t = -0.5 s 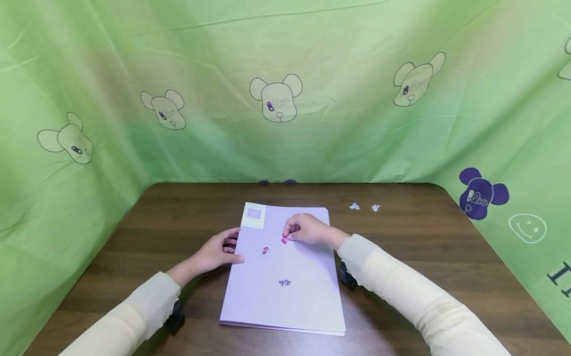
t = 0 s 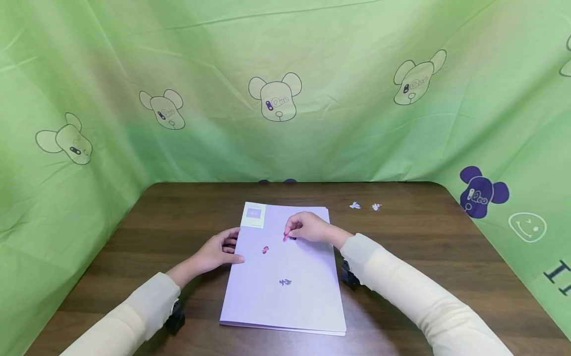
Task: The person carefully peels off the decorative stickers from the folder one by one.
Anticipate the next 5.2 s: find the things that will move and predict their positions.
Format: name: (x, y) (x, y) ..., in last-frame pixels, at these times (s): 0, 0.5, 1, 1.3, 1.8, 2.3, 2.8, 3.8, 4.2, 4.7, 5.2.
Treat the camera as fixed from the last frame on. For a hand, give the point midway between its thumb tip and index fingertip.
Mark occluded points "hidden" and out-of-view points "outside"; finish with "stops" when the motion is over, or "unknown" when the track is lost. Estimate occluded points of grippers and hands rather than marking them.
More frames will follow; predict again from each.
large pink and purple cartoon sticker: (287, 237) (287, 234) (290, 232) (292, 231) (297, 227) (316, 217) (338, 209) (377, 203) (390, 206) (397, 205) (395, 208)
right hand: (303, 234) (304, 230) (307, 226) (310, 226) (314, 223) (333, 216) (356, 209) (397, 205) (407, 208) (415, 208) (414, 209)

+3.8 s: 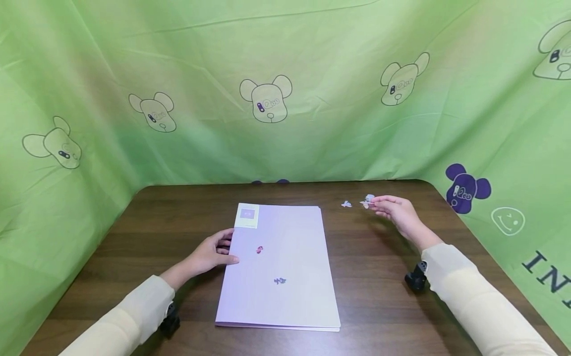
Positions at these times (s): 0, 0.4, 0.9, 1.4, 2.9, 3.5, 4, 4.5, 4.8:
large pink and purple cartoon sticker: (368, 201) (380, 203) (387, 203) (385, 206) (381, 205) stops
right hand: (386, 203) (397, 206) (404, 206) (403, 206) (401, 204) (398, 203) (371, 212) (334, 235) (315, 252)

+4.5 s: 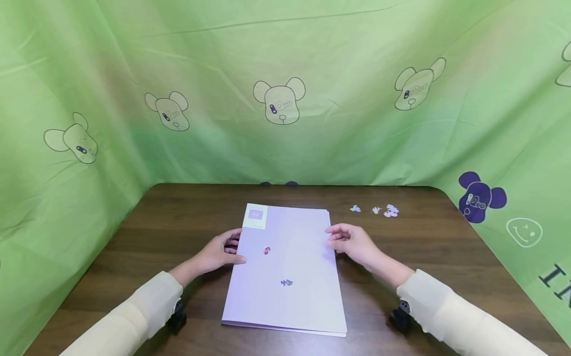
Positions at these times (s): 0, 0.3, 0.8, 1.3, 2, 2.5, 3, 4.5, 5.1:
small blue-gray cartoon sticker: (286, 283) (286, 283) (286, 283) (286, 283) (285, 284) (284, 281) (288, 274) (370, 224) (387, 217)
right hand: (343, 238) (324, 255) (303, 280) (303, 285) (303, 286) (302, 281) (305, 274) (385, 222) (405, 216)

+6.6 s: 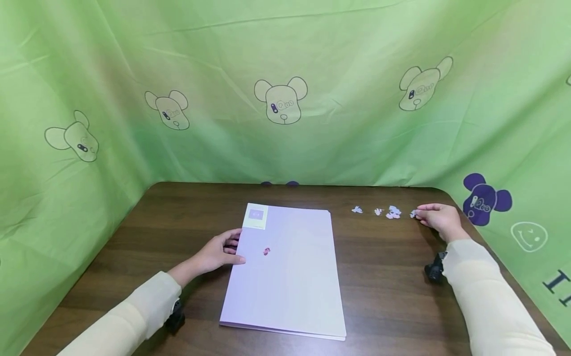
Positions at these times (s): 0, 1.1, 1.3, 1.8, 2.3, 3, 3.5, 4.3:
right hand: (428, 212) (430, 211) (430, 211) (405, 208) (366, 213) (313, 231) (285, 247) (283, 252)

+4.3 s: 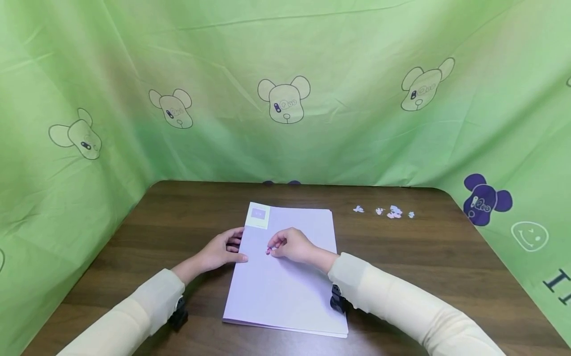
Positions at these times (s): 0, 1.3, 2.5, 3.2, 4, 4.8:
small red cartoon sticker: (269, 251) (270, 254) (273, 247) (293, 241) (334, 225) (374, 215)
right hand: (285, 251) (284, 253) (290, 247) (310, 240) (353, 227) (392, 217)

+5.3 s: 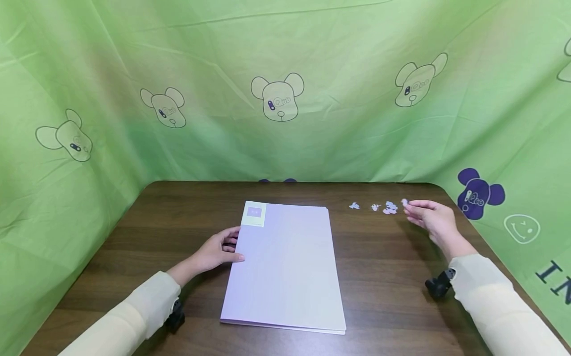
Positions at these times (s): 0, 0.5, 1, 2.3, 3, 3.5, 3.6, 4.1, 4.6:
small red cartoon sticker: (405, 203) (421, 203) (424, 205) (419, 209) stops
right hand: (422, 205) (435, 205) (438, 207) (436, 210) (424, 201) (380, 207) (371, 213) (341, 243) (337, 256)

